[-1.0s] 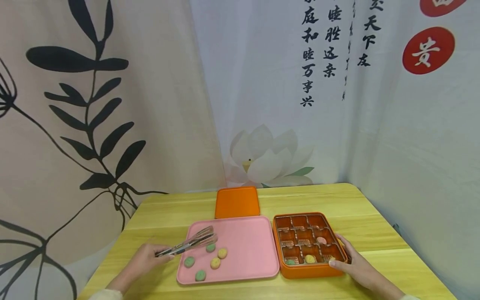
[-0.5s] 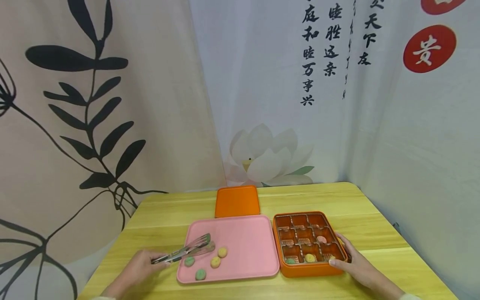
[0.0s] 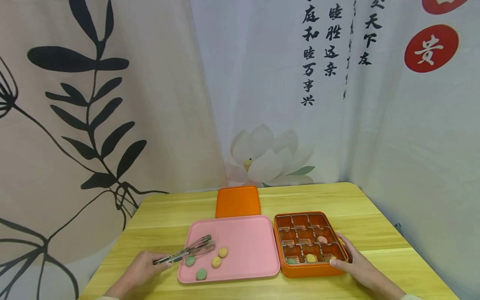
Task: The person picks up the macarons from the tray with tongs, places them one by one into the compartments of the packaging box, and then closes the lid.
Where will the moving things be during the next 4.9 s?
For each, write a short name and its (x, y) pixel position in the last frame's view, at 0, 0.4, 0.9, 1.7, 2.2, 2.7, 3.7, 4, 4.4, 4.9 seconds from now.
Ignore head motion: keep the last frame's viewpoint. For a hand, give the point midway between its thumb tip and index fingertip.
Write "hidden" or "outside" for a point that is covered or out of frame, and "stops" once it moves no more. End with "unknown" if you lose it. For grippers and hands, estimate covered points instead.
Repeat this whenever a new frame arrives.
metal tongs: (185, 253) (185, 252) (187, 249) (203, 236) (234, 226) (266, 222) (281, 222) (273, 220) (261, 218) (242, 218)
green macaron: (211, 246) (210, 244) (211, 242) (228, 230) (258, 222) (289, 219) (306, 243) stops
left hand: (169, 263) (170, 262) (170, 260) (189, 245) (215, 235) (248, 229) (262, 229) (254, 227) (244, 226) (224, 227)

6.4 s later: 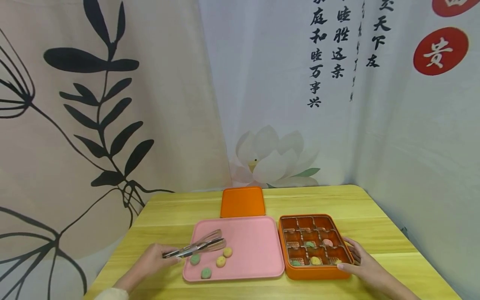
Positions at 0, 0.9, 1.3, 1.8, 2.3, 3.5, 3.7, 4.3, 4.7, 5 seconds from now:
metal tongs: (194, 247) (166, 264) (169, 265) (175, 256) (203, 241) (270, 229) (271, 229) (263, 226) (252, 225) (239, 227)
green macaron: (195, 259) (195, 259) (196, 259) (201, 247) (226, 235) (291, 226) (290, 243) stops
left hand: (179, 256) (148, 273) (152, 274) (160, 266) (187, 249) (252, 237) (253, 237) (246, 234) (235, 233) (222, 234)

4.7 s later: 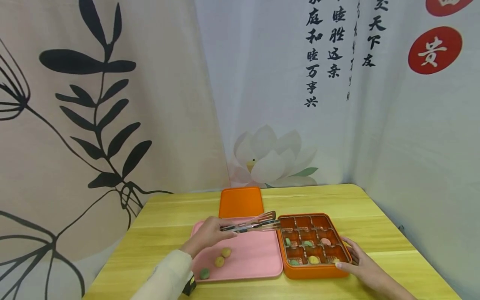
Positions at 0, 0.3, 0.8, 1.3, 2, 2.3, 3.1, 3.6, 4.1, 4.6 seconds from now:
metal tongs: (251, 225) (237, 227) (211, 236) (195, 248) (199, 249) (197, 252) (197, 251) (199, 247) (211, 240) (231, 226)
yellow macaron: (226, 253) (226, 253) (226, 253) (226, 253) (226, 253) (224, 249) (224, 246) (224, 245) (236, 237) (256, 223)
left hand: (233, 233) (221, 234) (195, 244) (180, 256) (184, 257) (183, 259) (183, 259) (184, 256) (195, 249) (215, 235)

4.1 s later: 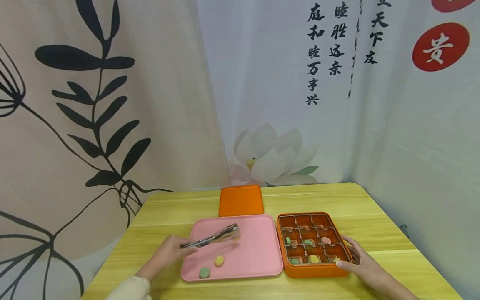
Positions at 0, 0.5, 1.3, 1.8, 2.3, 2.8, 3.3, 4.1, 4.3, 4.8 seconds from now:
metal tongs: (211, 239) (231, 225) (270, 212) (292, 213) (293, 212) (274, 209) (247, 215) (207, 244) (201, 248) (198, 252)
yellow macaron: (236, 236) (256, 222) (293, 210) (315, 214) (321, 228) stops
left hand: (195, 248) (215, 234) (253, 220) (274, 221) (275, 220) (256, 217) (229, 224) (188, 250) (179, 255) (177, 259)

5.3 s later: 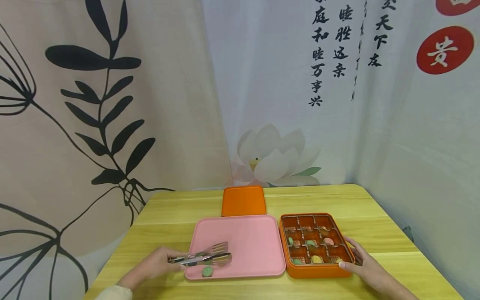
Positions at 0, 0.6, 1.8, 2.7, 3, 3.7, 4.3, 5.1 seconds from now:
metal tongs: (200, 257) (198, 254) (215, 237) (248, 217) (260, 213) (242, 214) (240, 218) (244, 225)
yellow macaron: (222, 260) (222, 254) (238, 233) (270, 216) (277, 221) (263, 218) stops
left hand: (184, 262) (182, 260) (200, 243) (232, 223) (244, 219) (228, 220) (225, 223) (228, 228)

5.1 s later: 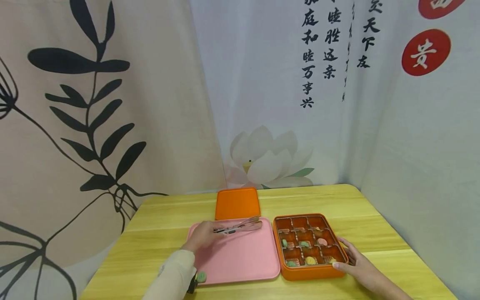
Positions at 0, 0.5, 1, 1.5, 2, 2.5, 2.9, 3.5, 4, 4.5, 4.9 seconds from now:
metal tongs: (238, 227) (236, 227) (242, 219) (272, 216) (274, 217) (247, 222) (212, 243) (184, 256) (172, 274) (175, 274) (176, 273)
yellow macaron: (257, 222) (255, 222) (262, 213) (293, 213) (299, 229) stops
left hand: (222, 232) (221, 232) (227, 226) (255, 223) (257, 223) (228, 229) (195, 249) (167, 264) (153, 280) (156, 281) (159, 282)

